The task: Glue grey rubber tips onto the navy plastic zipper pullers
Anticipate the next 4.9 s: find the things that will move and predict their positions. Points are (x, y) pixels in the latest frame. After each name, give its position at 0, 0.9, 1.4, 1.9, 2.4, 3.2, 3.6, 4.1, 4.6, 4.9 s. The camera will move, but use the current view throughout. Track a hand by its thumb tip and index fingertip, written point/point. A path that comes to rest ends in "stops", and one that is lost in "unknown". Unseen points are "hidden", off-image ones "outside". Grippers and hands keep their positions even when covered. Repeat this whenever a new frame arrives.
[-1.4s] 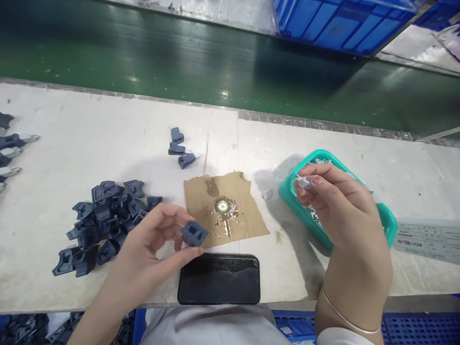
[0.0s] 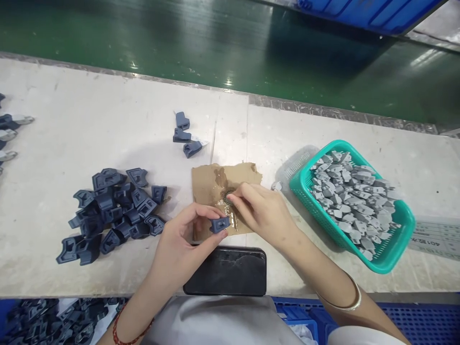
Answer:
navy plastic zipper puller: (220, 224) (214, 221) (217, 221) (217, 221) (211, 217) (207, 217) (209, 221) (210, 220) stops
grey rubber tip: (229, 197) (241, 214) (234, 214) (232, 215) (250, 198) (276, 178) stops
grey rubber tip: hidden hidden hidden hidden hidden hidden hidden (310, 182) (316, 186) (248, 193)
left hand: (225, 226)/(218, 222) (221, 224)/(211, 221) (223, 224)/(214, 232) (222, 227)/(216, 233) (218, 222)/(210, 226) (215, 219)/(202, 221) (219, 220)/(202, 223) (218, 220)/(204, 222) (215, 219)/(209, 210) (222, 222)/(217, 214)
right hand: (231, 195)/(239, 207) (240, 196)/(250, 214) (232, 197)/(246, 218) (231, 200)/(245, 221) (254, 186)/(257, 199) (322, 178)/(318, 180) (306, 183)/(296, 183) (305, 182)/(304, 181) (314, 179)/(315, 181) (247, 186)/(252, 197)

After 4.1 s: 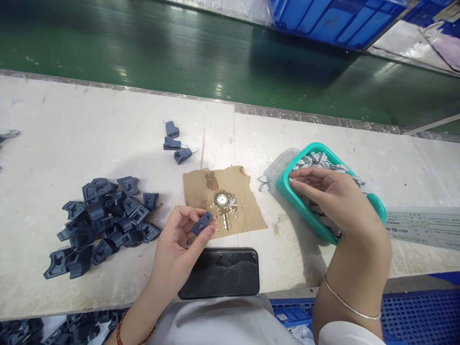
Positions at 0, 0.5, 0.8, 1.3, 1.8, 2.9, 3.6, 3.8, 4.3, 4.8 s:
navy plastic zipper puller: (202, 223) (202, 222) (203, 222) (208, 223) (207, 223) (206, 223) (206, 231) (199, 224) (121, 153) (120, 152)
grey rubber tip: (293, 182) (293, 185) (236, 195) (219, 201) (224, 207) (215, 214) (217, 223) (217, 218) (133, 145) (132, 145)
left hand: (209, 223)/(196, 226) (206, 222)/(200, 214) (213, 225)/(208, 218) (216, 225)/(211, 222) (217, 225)/(210, 221) (217, 224)/(213, 220) (213, 231)/(211, 232) (204, 224)/(203, 220) (138, 160)/(125, 148) (160, 212)/(163, 199)
right hand: (288, 182)/(288, 182) (290, 179)/(292, 181) (234, 188)/(240, 198) (220, 199)/(228, 213) (223, 196)/(233, 211) (211, 207)/(224, 222) (214, 216)/(222, 234) (237, 202)/(229, 222) (292, 183)/(282, 182) (292, 192)/(277, 193)

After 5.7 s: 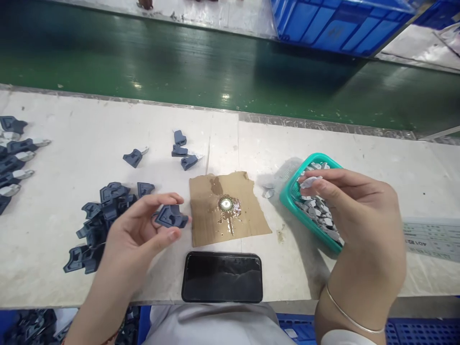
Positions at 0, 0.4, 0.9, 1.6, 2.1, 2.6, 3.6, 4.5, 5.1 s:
navy plastic zipper puller: (171, 217) (199, 225) (204, 222) (207, 223) (207, 223) (209, 223) (209, 227) (177, 172) (174, 164)
grey rubber tip: (310, 182) (246, 200) (245, 197) (227, 204) (228, 205) (229, 216) (224, 222) (198, 193) (181, 175)
left hand: (186, 219)/(172, 207) (207, 222)/(202, 215) (211, 222)/(208, 218) (215, 221)/(211, 219) (214, 222)/(213, 221) (217, 220)/(216, 220) (218, 224)/(214, 224) (179, 177)/(177, 168) (156, 202)/(152, 186)
right hand: (305, 180)/(305, 176) (245, 202)/(242, 193) (239, 196)/(232, 190) (227, 197)/(236, 211) (225, 197)/(234, 213) (224, 199)/(224, 215) (224, 209)/(229, 233) (311, 184)/(302, 188) (309, 195)/(300, 198)

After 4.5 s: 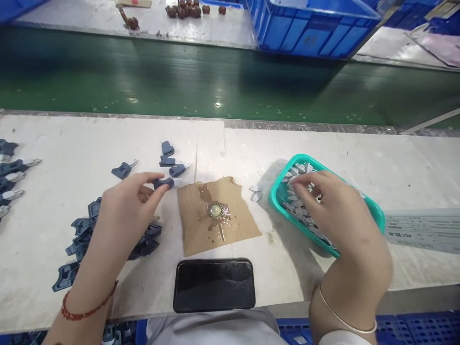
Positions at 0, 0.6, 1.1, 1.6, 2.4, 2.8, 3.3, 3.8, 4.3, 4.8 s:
grey rubber tip: (186, 203) (169, 185) stops
navy plastic zipper puller: (134, 207) (134, 210) (134, 201) (189, 224) (193, 223) (202, 234) (186, 228) (188, 227) (187, 228) (192, 236)
grey rubber tip: hidden hidden (238, 198) (224, 204) (216, 211) (219, 207) (217, 216) (206, 231) (203, 232) (209, 236)
left hand: (166, 188)/(165, 179) (146, 214)/(143, 199) (146, 206)/(138, 193) (194, 221)/(189, 221) (200, 230)/(200, 219) (210, 243)/(205, 220) (200, 228)/(195, 216) (195, 222)/(195, 221) (200, 223)/(196, 220) (200, 227)/(206, 236)
right hand: (294, 186)/(287, 190) (297, 196)/(289, 199) (251, 191)/(243, 190) (225, 206)/(225, 201) (221, 214)/(211, 214) (223, 210)/(218, 208) (222, 222)/(220, 213) (212, 235)/(203, 232) (214, 234)/(202, 240) (216, 236)/(202, 240)

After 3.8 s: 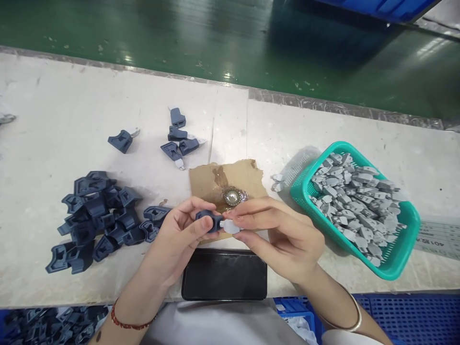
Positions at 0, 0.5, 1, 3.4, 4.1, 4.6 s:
navy plastic zipper puller: (208, 221) (208, 222) (213, 230) (60, 156) stops
grey rubber tip: (230, 226) (225, 226) (232, 228) (81, 148) stops
grey rubber tip: hidden hidden hidden (316, 200) (315, 192) (234, 198)
left hand: (217, 215)/(212, 211) (223, 216)/(213, 209) (222, 221)/(225, 229) unknown
right hand: (235, 231)/(230, 230) (236, 228)/(225, 237) (240, 232)/(228, 239) (319, 202)/(305, 201) (311, 186)/(323, 194) (237, 191)/(246, 205)

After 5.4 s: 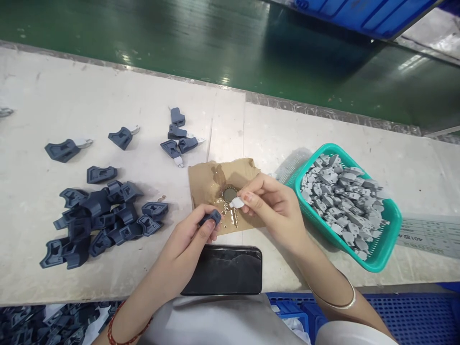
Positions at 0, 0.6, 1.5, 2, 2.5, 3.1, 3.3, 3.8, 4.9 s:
navy plastic zipper puller: (211, 219) (209, 218) (151, 228) (101, 144) (119, 158) stops
grey rubber tip: (236, 203) (221, 214) (152, 162) (116, 135) (135, 150) stops
navy plastic zipper puller: (155, 209) (155, 209) (155, 209) (155, 209) (155, 209) (149, 210) (162, 208) (201, 215) (208, 219)
grey rubber tip: hidden hidden hidden hidden (323, 183) (243, 192) (237, 193) (236, 195) (231, 209)
left hand: (213, 216)/(222, 224) (214, 215)/(222, 226) (179, 218)/(163, 242) (123, 147)/(97, 130) (154, 200)/(156, 187) (159, 215)/(154, 208) (170, 214)/(168, 198) (209, 210)/(215, 207) (214, 221)/(216, 219)
right hand: (240, 191)/(242, 202) (222, 207)/(225, 216) (308, 180)/(300, 187) (302, 190)/(294, 195) (323, 183)/(319, 178) (241, 188)/(250, 197) (237, 190)/(246, 204) (237, 189)/(244, 204) (232, 196)/(243, 212)

